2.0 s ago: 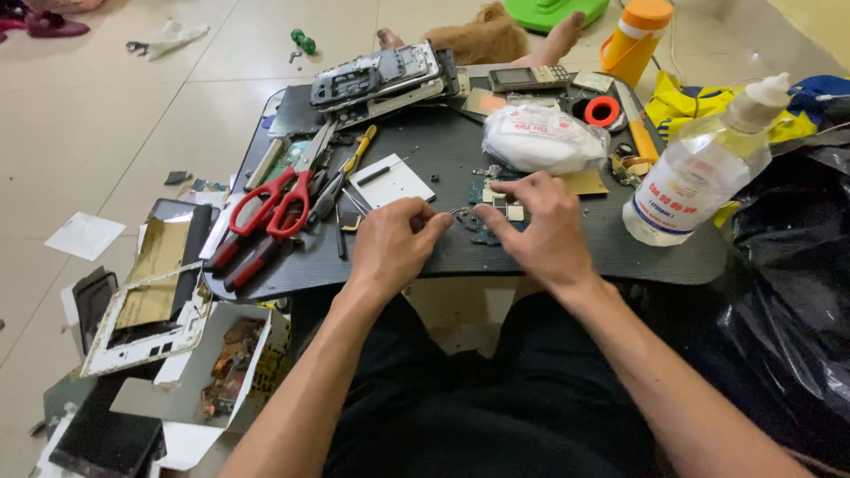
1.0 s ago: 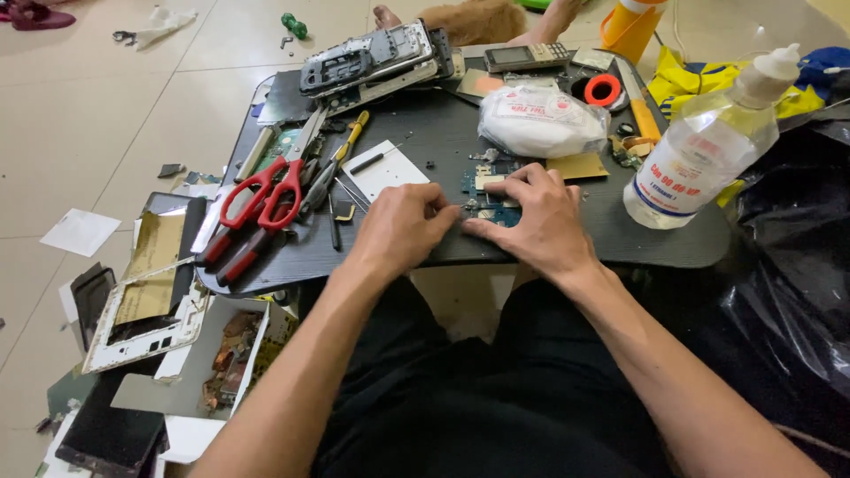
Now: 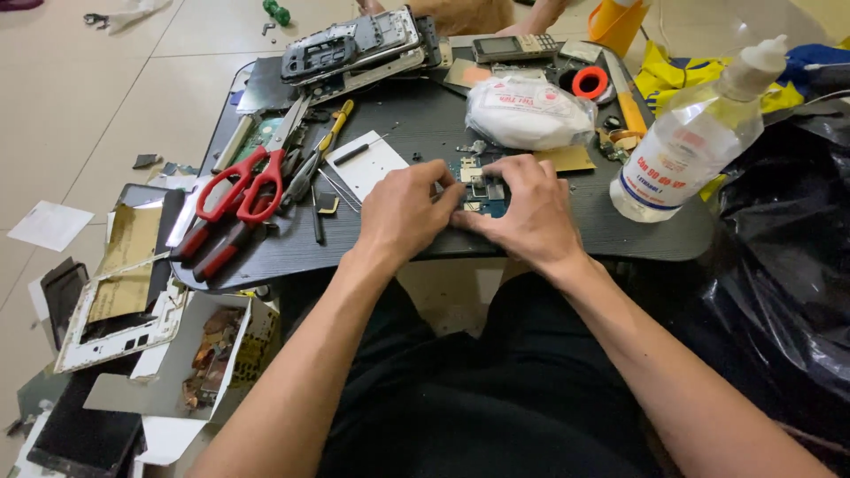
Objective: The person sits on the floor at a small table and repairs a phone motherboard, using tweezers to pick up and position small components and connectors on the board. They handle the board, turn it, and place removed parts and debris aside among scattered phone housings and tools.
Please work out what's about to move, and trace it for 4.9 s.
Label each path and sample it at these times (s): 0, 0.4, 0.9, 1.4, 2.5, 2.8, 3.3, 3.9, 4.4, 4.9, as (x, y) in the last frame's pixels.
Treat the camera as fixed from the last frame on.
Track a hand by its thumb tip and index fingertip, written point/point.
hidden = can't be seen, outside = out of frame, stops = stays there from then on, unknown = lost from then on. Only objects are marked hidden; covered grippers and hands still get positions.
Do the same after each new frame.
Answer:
blue phone motherboard: (479, 186) (477, 185) (475, 186) (475, 188) (483, 184) (487, 186) (469, 195) (477, 195) (482, 199) (485, 203)
metal tweezers: (449, 193) (448, 199) (445, 196) (444, 197) hidden hidden (423, 169) (420, 186) (435, 196) (433, 200)
left hand: (452, 189)/(449, 194) (454, 197)/(449, 205) (455, 198)/(454, 201) (457, 201)/(453, 202) (474, 198)/(464, 199) (469, 192)/(457, 195) (431, 169)/(423, 171) (421, 190)/(426, 185) (437, 204)/(441, 198) (436, 207)/(437, 203)
right hand: (454, 218)/(485, 172) (452, 215)/(481, 175) (476, 200)/(475, 186) (476, 198)/(478, 193) (473, 217)/(498, 178) (472, 218)/(498, 180) (471, 218)/(493, 161) (465, 202)/(474, 164) (458, 213)/(471, 177) (473, 224)/(472, 183)

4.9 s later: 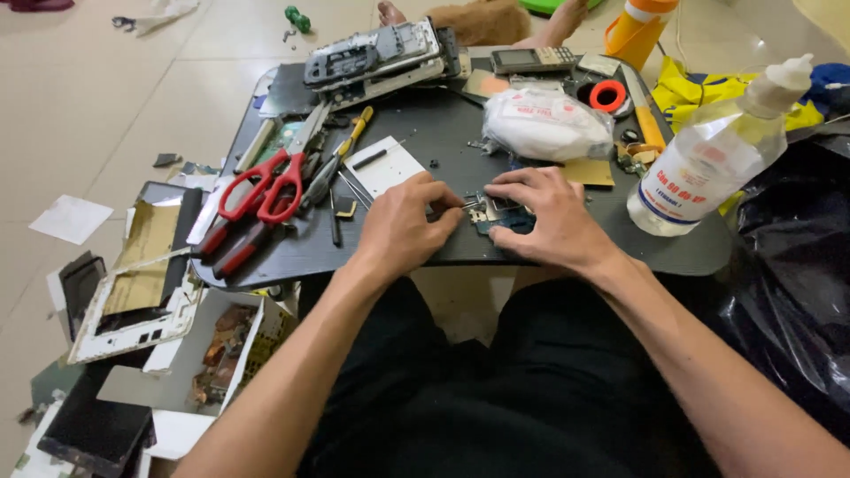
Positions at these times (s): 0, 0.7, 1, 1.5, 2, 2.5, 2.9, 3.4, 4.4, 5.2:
metal tweezers: (452, 207) (455, 215) (451, 213) (457, 214) (452, 215) (449, 212) (456, 225) (457, 222) stops
left hand: (455, 214)/(455, 210) (463, 222)/(465, 218) (461, 217)/(463, 213) (463, 222)/(466, 217) (460, 219)/(463, 217) (453, 218)/(454, 213) (461, 232)/(460, 227) stops

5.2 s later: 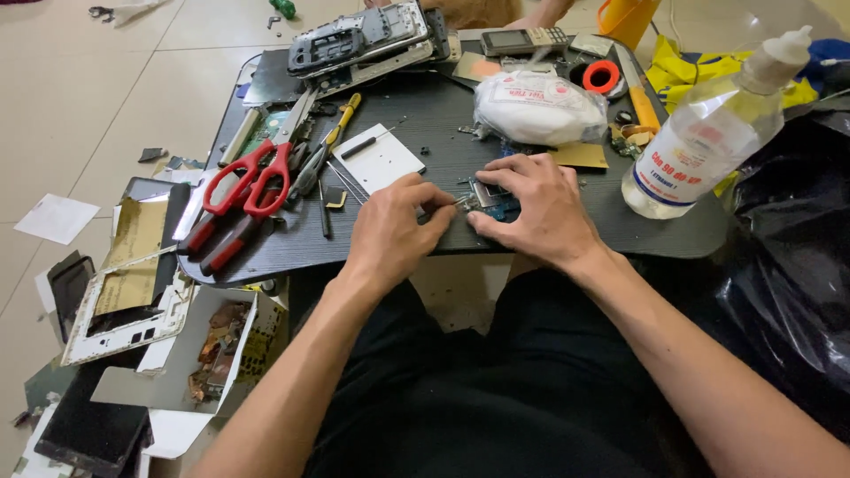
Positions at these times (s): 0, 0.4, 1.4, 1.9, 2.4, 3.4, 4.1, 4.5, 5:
metal tweezers: (445, 207) (446, 215) (443, 193) (446, 194) (444, 195) (442, 204) (439, 200) (423, 183) (406, 200)
left hand: (449, 217)/(451, 214) (452, 222)/(452, 217) (443, 195)/(444, 190) (445, 199)/(448, 193) (445, 198)/(446, 196) (447, 209)/(448, 203) (442, 204)/(444, 201) (427, 184)/(426, 179) (342, 188)/(348, 176)
right hand: (467, 219)/(480, 179) (468, 220)/(480, 179) (463, 216)/(483, 170) (465, 215)/(482, 179) (468, 214)/(484, 178) (464, 219)/(485, 181) (462, 224)/(483, 183) (468, 206)/(490, 171) (477, 199)/(489, 174)

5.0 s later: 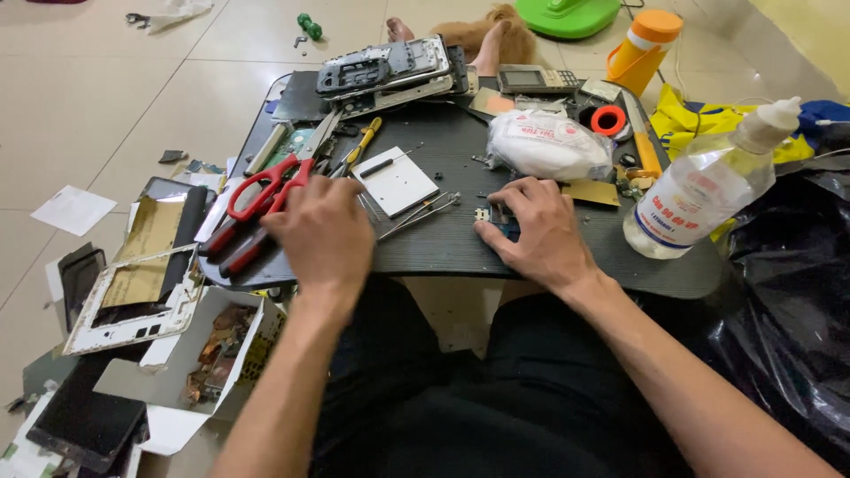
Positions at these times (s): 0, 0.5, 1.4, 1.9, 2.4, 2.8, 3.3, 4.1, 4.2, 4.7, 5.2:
left hand: (352, 204)/(358, 193) (343, 217)/(347, 204) (351, 211)/(355, 206) (470, 226)/(474, 227) (482, 253)/(484, 211) (502, 264)/(490, 232) (518, 251)/(483, 224) (527, 256)/(488, 227) (528, 254)/(487, 230) (534, 248)/(485, 219) (534, 258)/(485, 235)
right hand: (479, 223)/(491, 200) (490, 218)/(496, 197) (491, 235)/(514, 200) (488, 247)/(502, 206) (482, 253)/(498, 205) (495, 254)/(495, 205) (494, 252)/(496, 208) (488, 249)/(495, 207) (487, 247)/(493, 206) (494, 250)/(497, 208) (494, 248)/(498, 204)

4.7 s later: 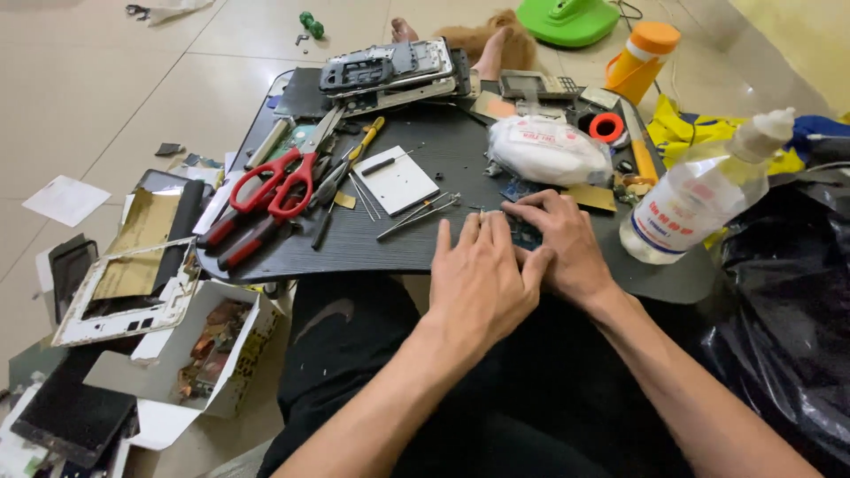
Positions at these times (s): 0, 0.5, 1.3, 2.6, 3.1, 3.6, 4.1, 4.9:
blue phone motherboard: (513, 228) (509, 228) (511, 228) (511, 228) (514, 226) (498, 213) (503, 194) (508, 200)
left hand: (544, 247)/(494, 218) (543, 257)/(494, 234) (545, 238)/(496, 234) (525, 250)/(496, 214) (529, 256)/(505, 227) (475, 228)/(495, 214) (487, 193)/(496, 180) (489, 200)/(492, 191)
right hand: (499, 250)/(504, 209) (499, 248)/(505, 205) (493, 252)/(501, 211) (498, 253)/(512, 201) (502, 248)/(513, 203) (486, 232)/(513, 213) (493, 179)/(500, 174) (532, 164)/(501, 163)

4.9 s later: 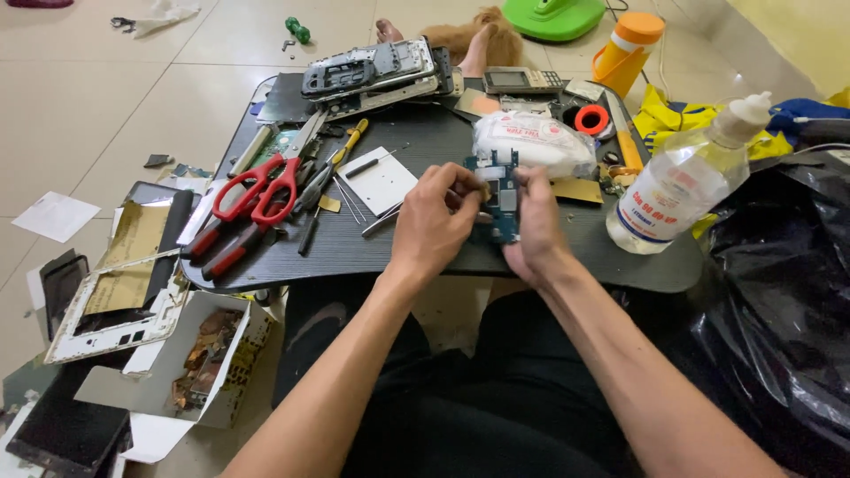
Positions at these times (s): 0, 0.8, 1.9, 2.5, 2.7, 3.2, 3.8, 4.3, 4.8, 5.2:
blue phone motherboard: (497, 197) (502, 187) (485, 203) (481, 210) (482, 209) (489, 204) (476, 213) (481, 210) (483, 208) (475, 213)
left hand: (478, 197)/(480, 188) (533, 225)/(504, 191) (472, 190)/(468, 191) (464, 190)/(458, 191) (467, 192)/(458, 187) (477, 206)/(474, 193) (450, 181)/(449, 180) (455, 188)/(451, 186) stops
right hand: (520, 160)/(489, 160) (548, 158)/(486, 159) (501, 160)/(484, 162) (494, 169)/(483, 168) (500, 168)/(485, 170) (514, 168)/(499, 162) (479, 181)/(477, 179) (499, 171)/(485, 178) (506, 171)/(495, 175) (494, 178)/(484, 186)

